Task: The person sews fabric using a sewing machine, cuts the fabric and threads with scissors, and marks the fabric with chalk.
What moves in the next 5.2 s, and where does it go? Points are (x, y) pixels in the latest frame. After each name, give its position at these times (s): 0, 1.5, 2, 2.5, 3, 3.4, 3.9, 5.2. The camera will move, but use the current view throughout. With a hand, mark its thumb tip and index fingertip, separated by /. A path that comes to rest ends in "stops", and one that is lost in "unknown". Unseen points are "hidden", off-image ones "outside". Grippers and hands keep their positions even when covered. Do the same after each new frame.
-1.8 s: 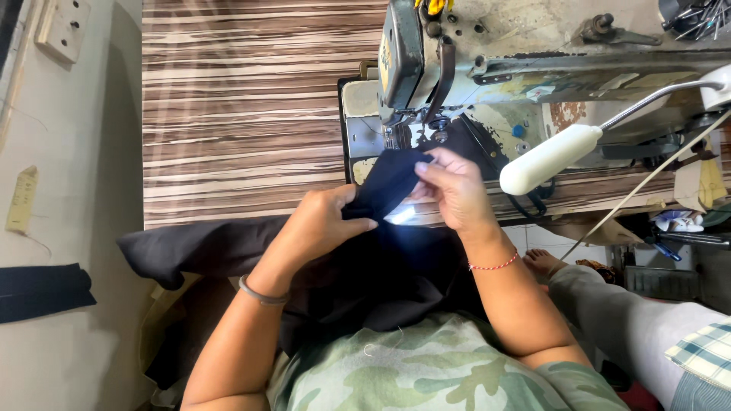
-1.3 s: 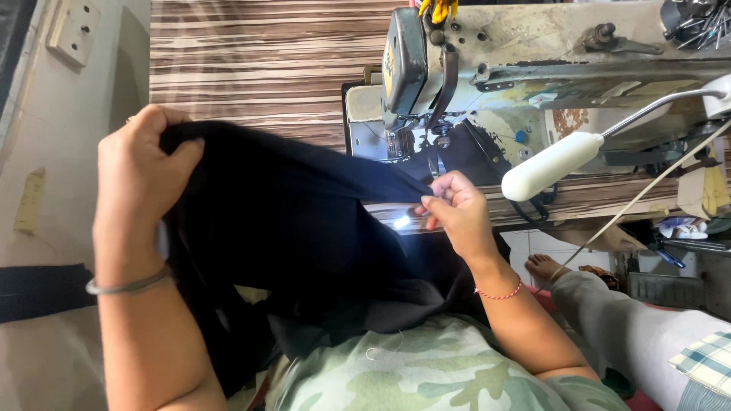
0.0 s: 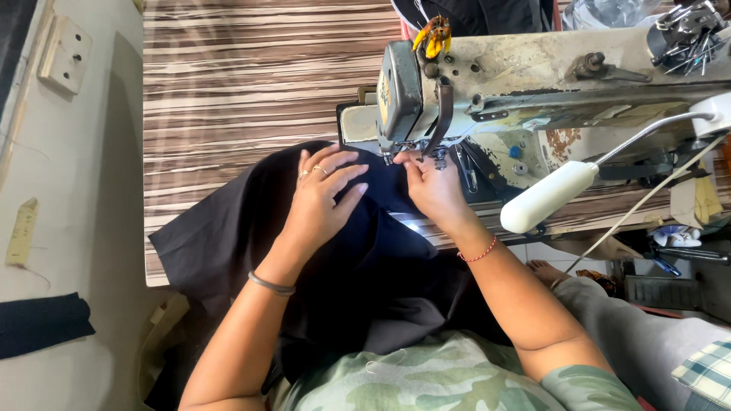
left hand: (368, 190)/(366, 167) (368, 215)/(373, 197) (363, 214)/(373, 194) (362, 220)/(375, 193) (363, 221)/(373, 200) (387, 233)/(374, 199) (389, 233)/(379, 201) (383, 211)/(377, 198)
right hand: (404, 164)/(396, 162) (419, 188)/(421, 174) (404, 218)/(416, 215) (409, 200)/(411, 196) (420, 194)/(428, 198) (420, 193)/(426, 198) (406, 214)/(411, 217) (441, 191)/(442, 193)

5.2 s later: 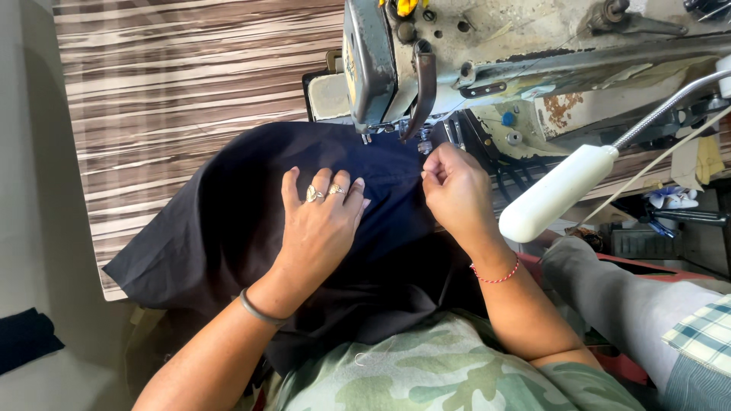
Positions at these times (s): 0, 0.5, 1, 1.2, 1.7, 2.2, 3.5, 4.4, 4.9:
black fabric garment: (308, 234) (299, 236) (299, 234) (298, 241) (282, 237) (278, 234) (280, 226) (285, 224) (286, 223)
left hand: (365, 199)/(357, 184) (369, 206)/(362, 183) (220, 199)/(179, 157) (166, 205)/(153, 218) (343, 196)/(340, 175) (378, 216)/(359, 180) (371, 208)/(364, 171) (373, 181)/(366, 145) (365, 180)/(359, 153)
right hand: (429, 170)/(430, 172) (379, 192)/(366, 173) (395, 193)/(370, 180) (397, 193)/(371, 181) (389, 193)/(369, 179) (385, 190)/(367, 176) (389, 180)/(379, 146) (397, 153)/(377, 139) (401, 152)/(378, 139)

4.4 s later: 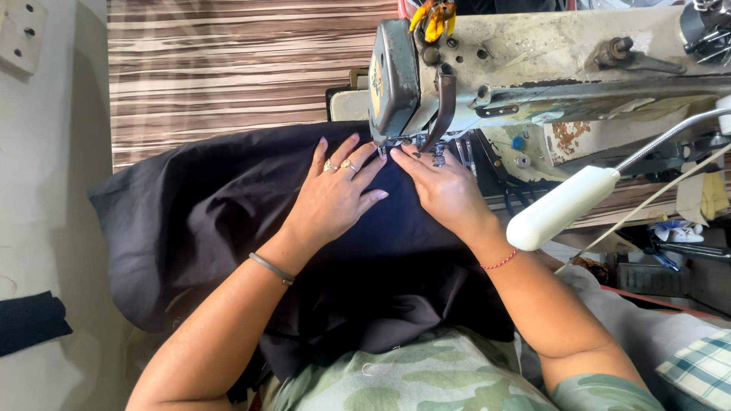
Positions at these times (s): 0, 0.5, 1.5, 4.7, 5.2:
black fabric garment: (297, 228) (298, 227) (297, 231) (312, 233) (303, 227)
left hand: (384, 193)/(380, 159) (376, 191)/(373, 166) (370, 187)/(372, 169) (432, 200)/(389, 158) (434, 200)/(388, 155)

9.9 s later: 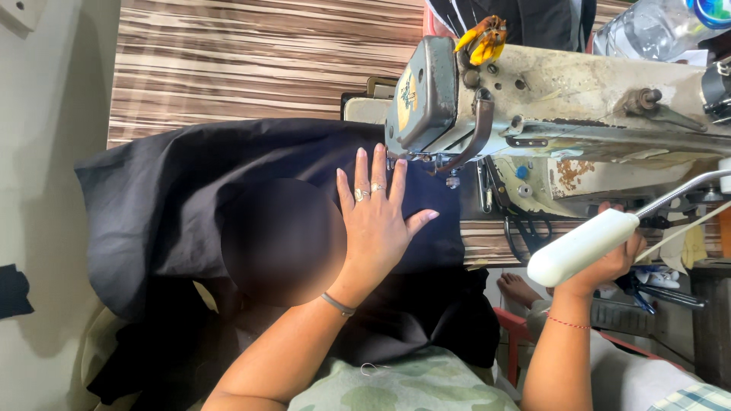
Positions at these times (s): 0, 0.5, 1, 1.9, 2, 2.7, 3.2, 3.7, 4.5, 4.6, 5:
black fabric garment: (295, 228) (291, 229) (292, 230) (293, 228) (292, 227) (292, 242) (298, 264) (308, 266) (311, 272) stops
small metal thread snips: (484, 186) (484, 186) (484, 186) (484, 186) (484, 186) (484, 186) (484, 186) (483, 178) (454, 213) (422, 238) (392, 232)
left hand: (435, 212)/(402, 160) (436, 216)/(402, 162) (436, 217)/(402, 164) (433, 215)/(400, 160) (433, 215)/(400, 160) (422, 263)/(391, 201) (383, 217)/(362, 208) (378, 207)/(377, 207) (369, 213)/(370, 188) stops
right hand: (602, 210)/(612, 209) (598, 213)/(609, 208) (608, 214)/(619, 207) (717, 263)/(717, 232) (729, 267)/(729, 237) unknown

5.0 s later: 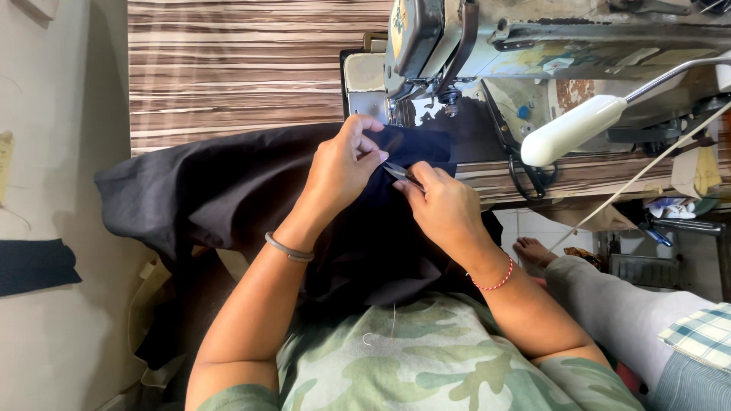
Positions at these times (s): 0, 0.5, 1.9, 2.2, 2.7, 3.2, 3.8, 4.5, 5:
black fabric garment: (331, 223) (332, 223) (332, 217) (329, 223) (332, 233) (340, 233) (348, 231) stops
small metal thread snips: (401, 175) (401, 174) (444, 136) (409, 174) (399, 148) (433, 156) (430, 171) (425, 172) (426, 179)
left hand: (378, 156)/(378, 132) (379, 156)/(379, 131) (337, 134)/(329, 104) (361, 148)/(371, 181) (365, 177)/(357, 186) (382, 156)/(379, 180) (405, 168)/(400, 163) (409, 172)/(405, 165) (392, 187)/(383, 194)
right hand: (400, 186)/(413, 178) (399, 184)/(412, 179) (429, 149)/(450, 136) (406, 179)/(413, 179) (397, 156)/(408, 143) (434, 159)/(428, 158) (429, 167)/(427, 174) (423, 175)/(427, 175) (410, 173)/(414, 159)

